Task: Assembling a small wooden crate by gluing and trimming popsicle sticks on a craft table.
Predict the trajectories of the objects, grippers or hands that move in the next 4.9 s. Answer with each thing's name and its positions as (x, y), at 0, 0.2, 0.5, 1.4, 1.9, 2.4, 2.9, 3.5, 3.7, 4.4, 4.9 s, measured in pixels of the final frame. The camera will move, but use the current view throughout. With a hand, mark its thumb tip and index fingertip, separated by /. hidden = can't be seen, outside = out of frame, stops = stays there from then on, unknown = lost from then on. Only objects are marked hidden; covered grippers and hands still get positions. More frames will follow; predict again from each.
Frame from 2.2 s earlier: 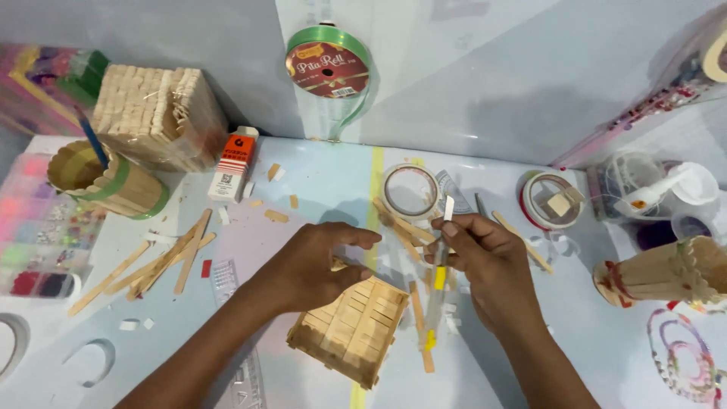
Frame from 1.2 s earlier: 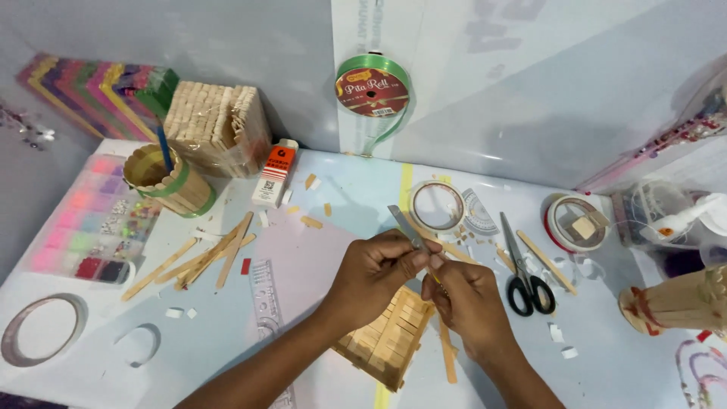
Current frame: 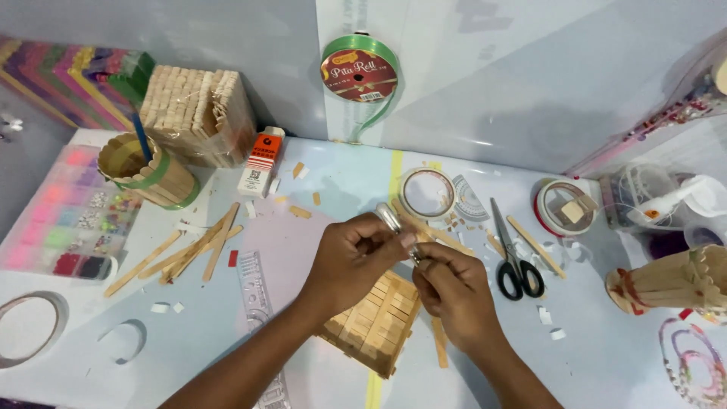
clear and yellow craft knife: (409, 245) (382, 229) (386, 223) (390, 225) (393, 234) (398, 238) (407, 248) (404, 248) (411, 255) (423, 254) (415, 262)
left hand: (411, 239)/(389, 263) (376, 206)/(365, 234) (402, 232)/(414, 223) (404, 230)/(407, 236) (383, 216)/(407, 213) (397, 237)/(393, 263) (396, 231)/(419, 226) (372, 204)/(377, 205) (396, 221)/(392, 226) (355, 269)/(371, 245) (374, 283)/(382, 272)
right hand: (427, 266)/(403, 269) (414, 266)/(397, 263) (414, 265)/(399, 269) (414, 262)/(404, 252) (413, 266)/(399, 247) (417, 266)/(410, 281) (416, 275)/(397, 265) (418, 278)/(403, 263) (421, 276)/(401, 260) (428, 264)/(409, 237) (399, 277)/(393, 262)

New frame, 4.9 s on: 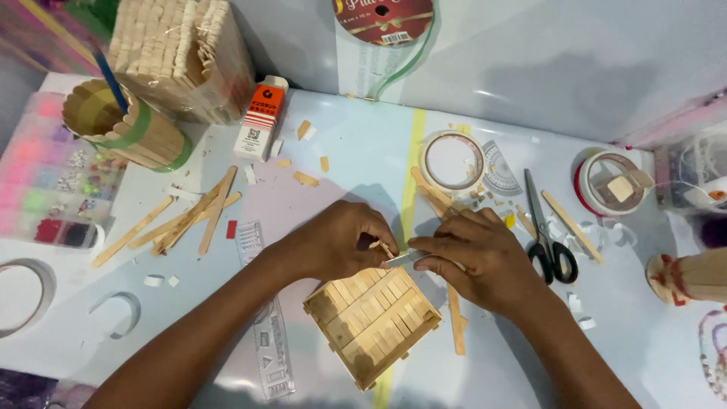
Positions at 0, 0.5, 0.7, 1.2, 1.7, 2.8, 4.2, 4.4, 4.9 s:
clear and yellow craft knife: (437, 245) (431, 247) (432, 247) (430, 247) (431, 248) (447, 235) (438, 254) (438, 254) (476, 230)
small popsicle-stick crate: (373, 318) (373, 319) (374, 319) (374, 319) (374, 318) (375, 315) (375, 319) (375, 319) (397, 297)
left hand: (388, 266)/(397, 253) (388, 265)/(399, 248) (388, 264)/(397, 248) (387, 263)/(397, 246) (387, 263)/(398, 247) (398, 271)/(406, 229) (393, 271)/(400, 265) (395, 271)/(401, 265) (379, 247)/(384, 239)
right hand: (417, 261)/(411, 244) (413, 256)/(408, 241) (415, 257)/(410, 242) (415, 255)/(411, 240) (416, 257)/(411, 242) (430, 245)/(424, 224) (415, 272)/(413, 254) (416, 272)/(413, 254) (457, 228)/(450, 245)

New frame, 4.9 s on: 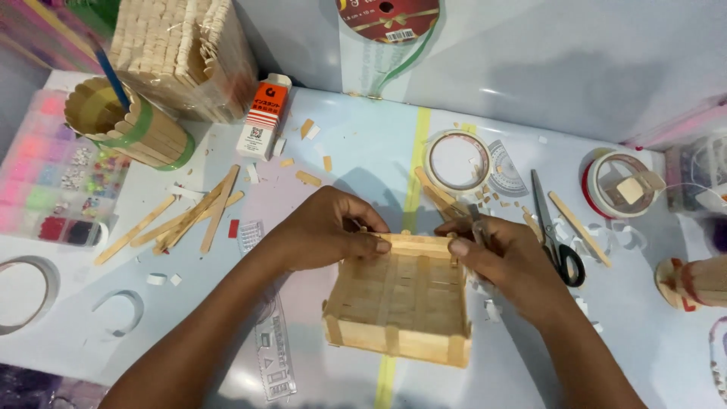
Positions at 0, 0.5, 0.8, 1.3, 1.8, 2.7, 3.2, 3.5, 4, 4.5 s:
clear and yellow craft knife: (482, 231) (491, 212) (496, 207) (500, 206) (500, 205) (462, 226) (431, 263) stops
small popsicle-stick crate: (400, 299) (434, 288) (438, 286) (444, 288) (444, 285) (369, 317) (361, 329) stops
left hand: (382, 247)/(387, 239) (390, 218)/(391, 225) (388, 205)/(394, 222) (389, 199)/(396, 223) (389, 202)/(397, 223) (383, 267)/(393, 260) (387, 284)/(392, 275) stops
right hand: (461, 229)/(455, 246) (456, 221)/(462, 243) (462, 219)/(467, 236) (468, 221)/(470, 232) (466, 216)/(467, 231) (457, 258)/(432, 238) (398, 285)/(408, 253) (398, 283)/(407, 252) (400, 276)/(402, 256) (399, 276)/(400, 254)

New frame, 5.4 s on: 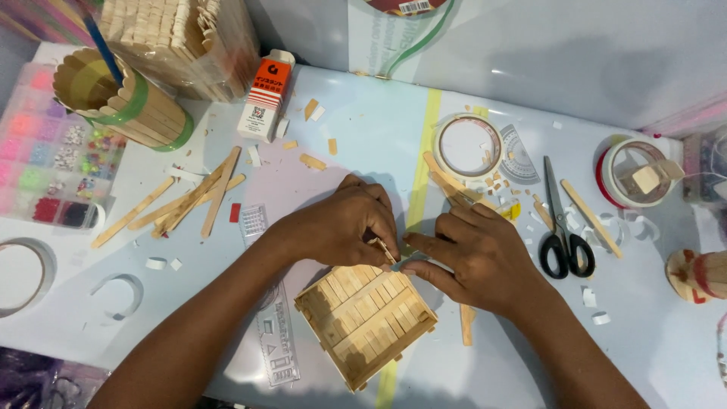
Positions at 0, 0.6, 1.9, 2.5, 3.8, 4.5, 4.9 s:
clear and yellow craft knife: (435, 250) (436, 250) (434, 247) (433, 246) (452, 237) (430, 243) (429, 243)
left hand: (392, 267)/(400, 260) (391, 268)/(402, 261) (387, 263)/(400, 260) (388, 265)/(400, 262) (373, 265)/(392, 227) (383, 261)/(397, 258) (383, 259)/(395, 258)
right hand: (404, 264)/(407, 241) (405, 264)/(406, 245) (400, 260)/(402, 242) (399, 259)/(403, 243) (415, 254)/(432, 231) (402, 255)/(415, 243) (399, 254)/(414, 241)

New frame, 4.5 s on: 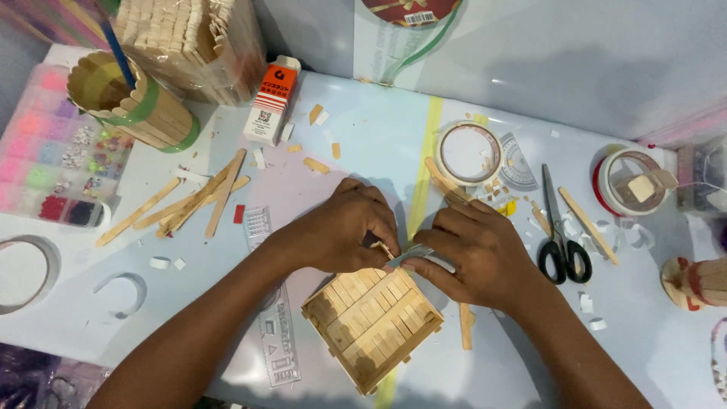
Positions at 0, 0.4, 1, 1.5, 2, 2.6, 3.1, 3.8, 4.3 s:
clear and yellow craft knife: (432, 247) (431, 246) (428, 244) (430, 243) (477, 231) (475, 225) (472, 229) (470, 240) (476, 232)
small popsicle-stick crate: (373, 320) (372, 320) (371, 319) (371, 319) (409, 287) (438, 292) (422, 301) (403, 304) (429, 299)
left hand: (385, 264)/(399, 261) (384, 262)/(396, 261) (382, 262)/(395, 258) (386, 264)/(395, 257) (383, 232)/(392, 221) (395, 193)/(407, 213) (402, 237)/(409, 223) (395, 233)/(394, 240) (391, 192)/(404, 195)
right hand: (404, 258)/(416, 246) (401, 256)/(415, 245) (402, 253)/(415, 244) (403, 254)/(417, 243) (435, 245)/(437, 231) (447, 255)/(440, 250) stops

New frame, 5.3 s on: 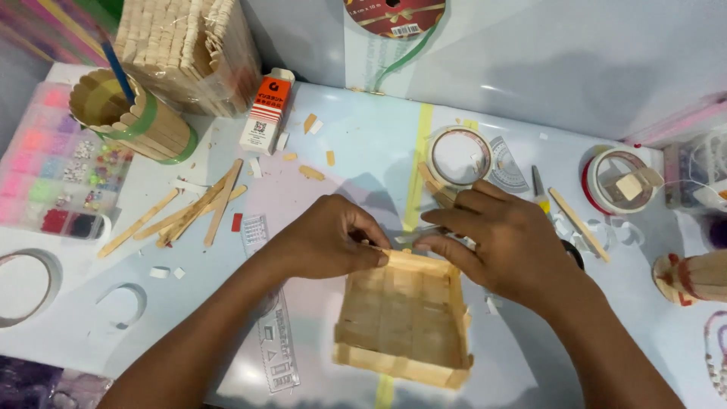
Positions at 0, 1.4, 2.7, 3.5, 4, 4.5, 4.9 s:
clear and yellow craft knife: (454, 229) (415, 265) (443, 247) (461, 236) (473, 216) stops
small popsicle-stick crate: (403, 315) (418, 304) (413, 299) (416, 296) (436, 285) stops
left hand: (383, 257)/(392, 255) (383, 248)/(387, 242) (380, 249)/(386, 242) (383, 204)/(401, 191) (357, 179)/(393, 178) (360, 187)/(396, 187) (361, 187)/(396, 190)
right hand: (420, 244)/(425, 218) (404, 249)/(398, 251) (421, 227)/(421, 236) (433, 239)/(434, 245) (434, 234)/(438, 235) (433, 238)/(436, 241) (430, 238)/(438, 243)

